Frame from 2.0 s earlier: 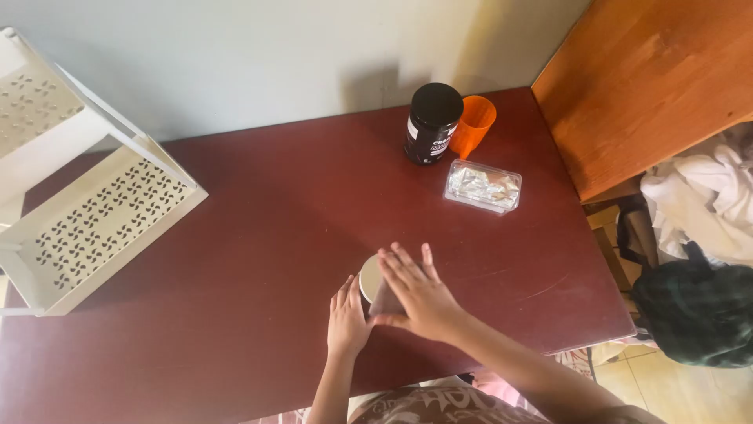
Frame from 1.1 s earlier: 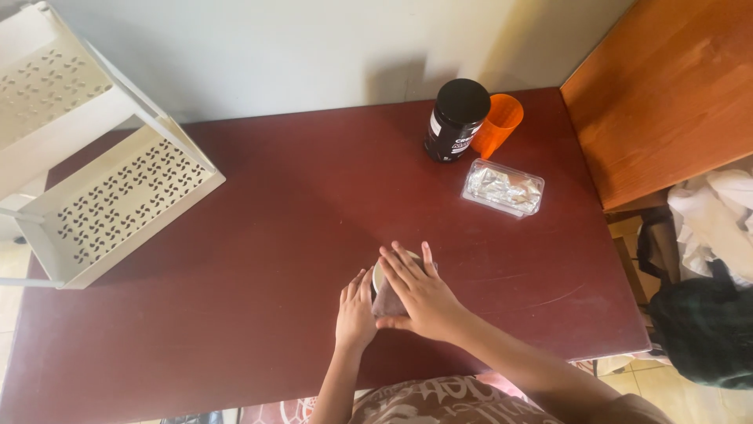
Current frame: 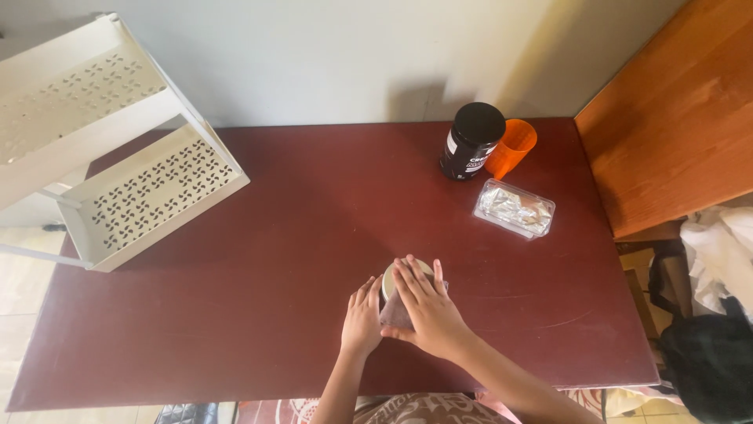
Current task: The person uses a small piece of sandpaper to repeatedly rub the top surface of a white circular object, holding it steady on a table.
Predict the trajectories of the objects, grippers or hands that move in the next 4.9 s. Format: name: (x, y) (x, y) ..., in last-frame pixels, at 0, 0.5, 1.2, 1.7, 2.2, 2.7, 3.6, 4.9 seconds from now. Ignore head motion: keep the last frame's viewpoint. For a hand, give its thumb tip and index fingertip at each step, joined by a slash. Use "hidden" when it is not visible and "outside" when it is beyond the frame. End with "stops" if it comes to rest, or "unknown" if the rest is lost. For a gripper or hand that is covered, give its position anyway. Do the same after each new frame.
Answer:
small grayish-purple piece of sandpaper: (407, 304) (401, 295) (399, 306) (384, 312) (375, 308) (391, 300) (425, 308) (387, 318)
left hand: (385, 318)/(377, 277) (385, 311)/(384, 280) (382, 311)/(375, 278) (385, 313)/(372, 281) (385, 319)/(377, 290) (391, 333)/(374, 296) (394, 329)/(369, 291) (384, 321)/(373, 282)
right hand: (381, 335)/(398, 268) (375, 328)/(392, 264) (373, 335)/(387, 270) (352, 342)/(373, 276) (344, 330)/(370, 267) (361, 326)/(382, 261) (397, 335)/(410, 271) (349, 343)/(384, 282)

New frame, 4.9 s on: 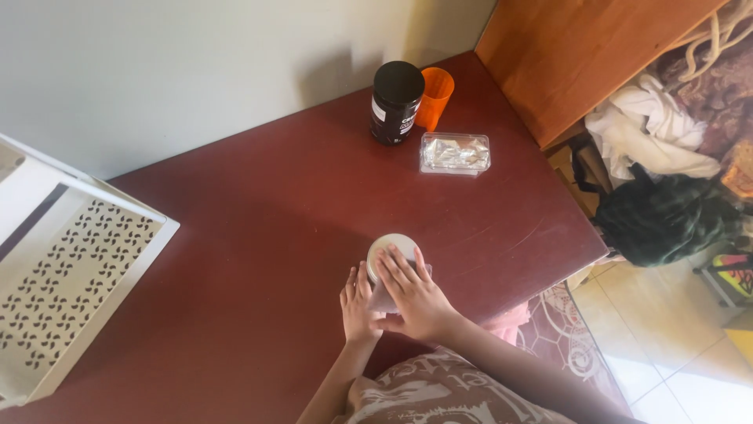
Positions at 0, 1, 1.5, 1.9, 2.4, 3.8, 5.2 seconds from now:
small grayish-purple piece of sandpaper: (398, 290) (403, 282) (425, 270) (429, 255) (437, 238) (415, 269) (443, 244)
left hand: (387, 295)/(364, 264) (420, 277)/(384, 247) (407, 255)/(405, 236) (428, 257)/(420, 231) (440, 267)/(408, 235) (409, 264)/(396, 246) (437, 269)/(396, 240)
right hand: (372, 327)/(381, 259) (382, 319)/(386, 251) (408, 303)/(401, 239) (418, 288)/(410, 218) (413, 269)/(422, 208) (401, 309)/(393, 242) (419, 274)/(428, 212)

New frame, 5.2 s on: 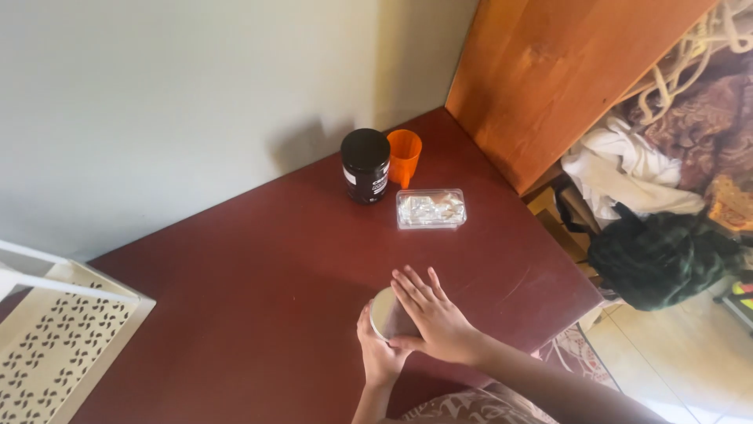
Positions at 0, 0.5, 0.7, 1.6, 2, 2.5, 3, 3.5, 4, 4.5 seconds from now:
small grayish-purple piece of sandpaper: (413, 313) (406, 333) (406, 312) (381, 336) (396, 307) (394, 334) (395, 343) (392, 345) (390, 341) (391, 306)
left hand: (415, 333)/(368, 308) (414, 332)/(370, 307) (421, 333)/(371, 307) (412, 325)/(383, 299) (413, 333)/(369, 303) (408, 332)/(376, 308) (389, 330)/(370, 309) (379, 324)/(367, 309) (394, 343)/(363, 309) (405, 331)/(365, 304)
right hand: (390, 348)/(395, 280) (387, 365)/(387, 298) (389, 344)/(390, 278) (366, 379)/(355, 307) (381, 345)/(379, 278) (378, 373)/(369, 305) (383, 383)/(368, 314) (382, 397)/(366, 321) (377, 385)/(366, 309) (376, 348)/(370, 278)

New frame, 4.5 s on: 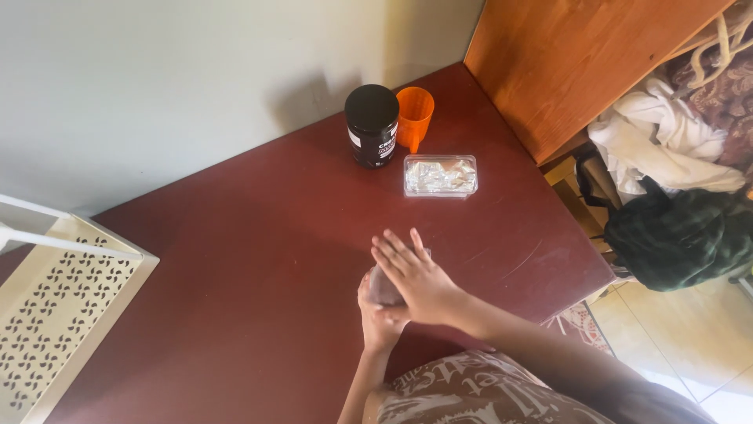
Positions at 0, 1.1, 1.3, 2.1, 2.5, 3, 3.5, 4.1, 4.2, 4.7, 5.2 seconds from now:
small grayish-purple piece of sandpaper: (397, 278) (395, 277) (400, 307) (397, 311) (385, 310) (383, 284) (394, 278) (405, 277) (392, 277) (398, 281) (391, 280)
left hand: (409, 303)/(371, 274) (419, 306)/(384, 270) (384, 298)/(375, 277) (392, 301)/(371, 280) (386, 298)/(377, 273) (415, 306)/(386, 269) (414, 310)/(368, 277) (408, 309)/(368, 270) (406, 305)/(373, 267) (358, 300)/(344, 265) (438, 297)/(407, 251)
right hand: (380, 319)/(376, 249) (378, 314)/(374, 247) (386, 351)/(372, 279) (382, 349)/(369, 283) (369, 354)/(360, 281) (365, 324)/(361, 256) (375, 314)/(373, 249) (387, 313)/(387, 248) (374, 316)/(374, 249) (378, 318)/(381, 252) (438, 256)/(438, 229)

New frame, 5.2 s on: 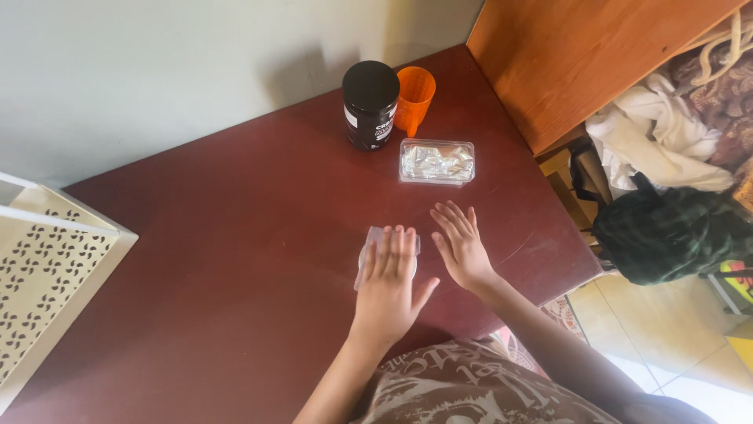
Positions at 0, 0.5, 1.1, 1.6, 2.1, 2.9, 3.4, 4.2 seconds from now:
small grayish-purple piece of sandpaper: (386, 259) (387, 270) (380, 259) (391, 265) (400, 286) (371, 265) (395, 261) (395, 265)
left hand: (433, 278)/(404, 230) (445, 294)/(413, 240) (430, 274)/(398, 226) (434, 282)/(414, 233) (451, 317)/(427, 259) (420, 278)/(392, 230) (435, 274)/(421, 230) (443, 292)/(425, 241)
right hand: (432, 238)/(434, 211) (391, 285)/(399, 242) (390, 277)/(393, 239) (391, 283)/(393, 244) (387, 286)/(391, 249) (393, 279)/(397, 238) (387, 282)/(395, 243) (390, 285)/(397, 247)

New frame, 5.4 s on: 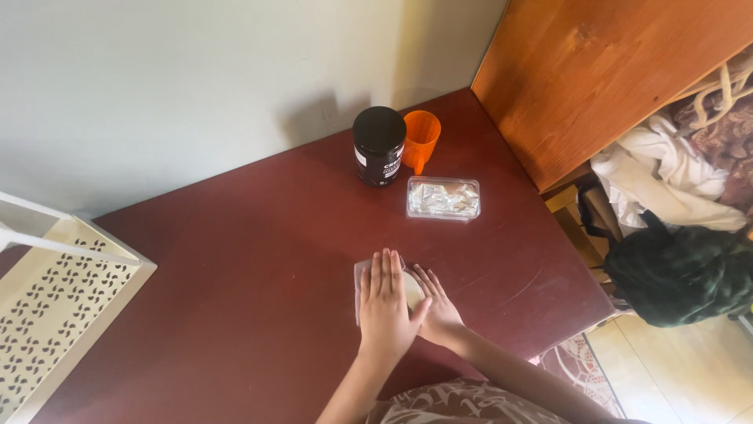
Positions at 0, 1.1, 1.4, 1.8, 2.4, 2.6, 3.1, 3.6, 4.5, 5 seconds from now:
small grayish-purple piece of sandpaper: (380, 290) (416, 304) (386, 287) (416, 307) (415, 310) (398, 297) (409, 312) (407, 310) (388, 302) (395, 298)
left hand: (429, 297)/(390, 253) (468, 335)/(436, 273) (443, 309)/(402, 254) (472, 343)/(438, 277) (472, 347)/(436, 281) (450, 321)/(411, 267) (460, 343)/(427, 280) (458, 338)/(423, 277) (438, 321)/(394, 271) (444, 322)/(403, 271)

